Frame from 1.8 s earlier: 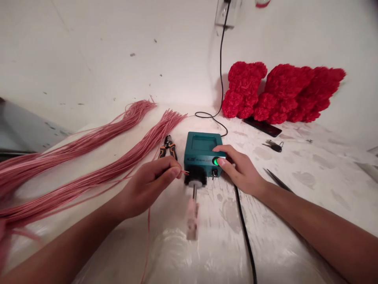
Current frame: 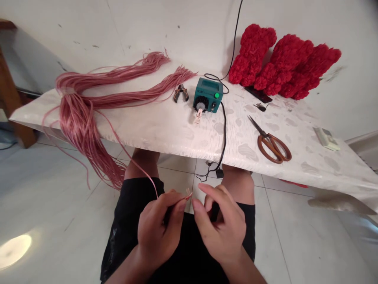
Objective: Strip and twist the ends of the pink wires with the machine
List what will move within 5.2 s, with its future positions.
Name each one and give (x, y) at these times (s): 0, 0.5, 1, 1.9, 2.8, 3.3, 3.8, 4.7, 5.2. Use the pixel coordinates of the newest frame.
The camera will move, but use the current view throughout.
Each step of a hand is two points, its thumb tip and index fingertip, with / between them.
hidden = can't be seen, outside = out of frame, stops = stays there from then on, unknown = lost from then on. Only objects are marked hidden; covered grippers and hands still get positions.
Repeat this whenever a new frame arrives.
single pink wire: (137, 165) (140, 168) (137, 165) (141, 164) (140, 161) (143, 161) (145, 163) (139, 163) (143, 164)
left hand: (180, 201)/(187, 202) (180, 198)/(187, 198) (173, 191)/(178, 193) (172, 189)/(177, 197) (170, 182)/(171, 196) (173, 183)/(174, 196) (179, 187)/(176, 197) (180, 191)/(183, 197) (185, 194)/(190, 198)
right hand: (196, 202)/(195, 189) (199, 209)/(195, 193) (231, 197)/(228, 193) (207, 208)/(205, 211) unknown

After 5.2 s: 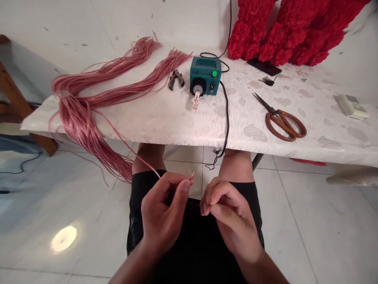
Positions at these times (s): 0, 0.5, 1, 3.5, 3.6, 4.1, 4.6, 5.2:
single pink wire: (139, 157) (144, 158) (147, 160) (140, 161) (139, 160) (140, 161) (144, 165) (148, 166)
left hand: (187, 182)/(192, 185) (185, 180)/(187, 186) (183, 186)/(188, 192) (173, 187)/(180, 195) (173, 187)/(180, 194) (176, 188)/(181, 192) (187, 191)/(193, 191) (191, 194)/(198, 196)
right hand: (212, 205)/(213, 207) (216, 204)/(207, 190) (216, 211)/(202, 186) unknown

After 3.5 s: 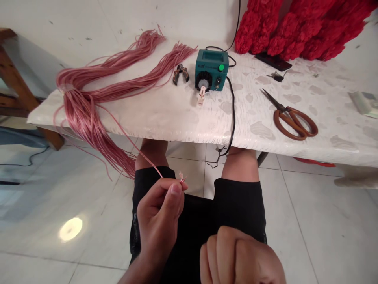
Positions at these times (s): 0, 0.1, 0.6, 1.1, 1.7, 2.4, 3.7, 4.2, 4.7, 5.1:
single pink wire: (144, 155) (143, 155) (143, 156) (148, 160) (151, 162) (154, 167) stops
left hand: (177, 184)/(185, 192) (177, 184)/(184, 191) (179, 185)/(185, 188) (191, 188)/(197, 189) (195, 191)/(202, 193) (200, 193)/(203, 197) (194, 193)/(200, 195) (195, 194)/(202, 196) stops

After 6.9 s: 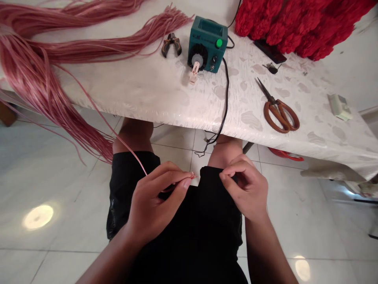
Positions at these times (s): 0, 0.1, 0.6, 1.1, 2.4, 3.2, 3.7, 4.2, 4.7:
single pink wire: (131, 151) (133, 151) (130, 150) (128, 148) (127, 153) (128, 152) (129, 150) (132, 151) (120, 153)
left hand: (187, 180)/(197, 180) (187, 179)/(197, 180) (186, 175)/(194, 174) (183, 175)/(189, 177) (188, 187)/(189, 199) (185, 186)/(193, 177) (184, 186)/(190, 185) (188, 188)/(185, 194) (186, 198)/(178, 211)
right hand: (225, 174)/(227, 178) (236, 171)/(237, 173) (249, 181)/(248, 183) (224, 187)/(222, 192) (217, 193)/(200, 180) (198, 184)/(195, 187) (194, 181)/(192, 186) (189, 192)/(188, 198) (191, 194)/(190, 202)

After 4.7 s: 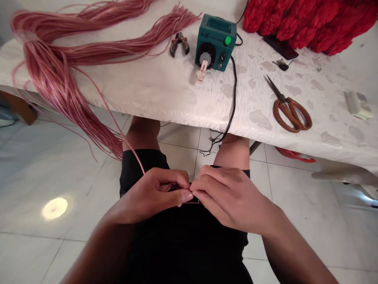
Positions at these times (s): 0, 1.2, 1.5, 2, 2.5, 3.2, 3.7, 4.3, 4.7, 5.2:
single pink wire: (132, 149) (130, 149) (129, 149) (131, 150) (130, 150) (134, 150) (133, 150) (131, 149) (131, 150) (110, 140)
left hand: (193, 194)/(186, 206) (189, 189)/(193, 197) (186, 192)/(192, 199) (191, 194)/(192, 201) (186, 194)/(191, 202) (192, 194)/(195, 205) (191, 198)/(195, 211) (190, 197)/(193, 208) (189, 197)/(192, 209) (179, 203)/(180, 220)
right hand: (198, 190)/(197, 198) (200, 187)/(199, 193) (210, 178)/(207, 181) (196, 191)/(203, 197) (214, 180)/(210, 186) (204, 194)/(200, 199) (204, 201)/(205, 205) (202, 196)/(196, 199) (202, 201)/(197, 196) (208, 197)/(210, 200)

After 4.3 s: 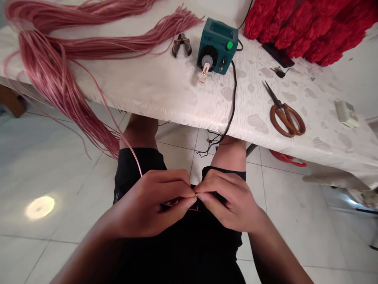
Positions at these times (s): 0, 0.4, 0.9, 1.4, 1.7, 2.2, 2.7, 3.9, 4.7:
single pink wire: (131, 148) (130, 148) (110, 137) (110, 141) (101, 122) (114, 108) (120, 97) (122, 94) (117, 94)
left hand: (188, 197)/(192, 208) (187, 197)/(190, 209) (177, 202)/(178, 220) (179, 197)/(182, 211) (171, 148)/(174, 160) (187, 90)/(189, 97) (188, 92)/(190, 97) (191, 85)/(191, 93) (190, 85)/(188, 95)
right hand: (200, 196)/(195, 199) (200, 201)/(196, 196) (206, 197)/(208, 200) (195, 193)/(196, 201) (226, 133)/(220, 137) (205, 78)/(199, 69) (201, 74)/(194, 69) (200, 72)/(195, 75) (223, 39)/(219, 43)

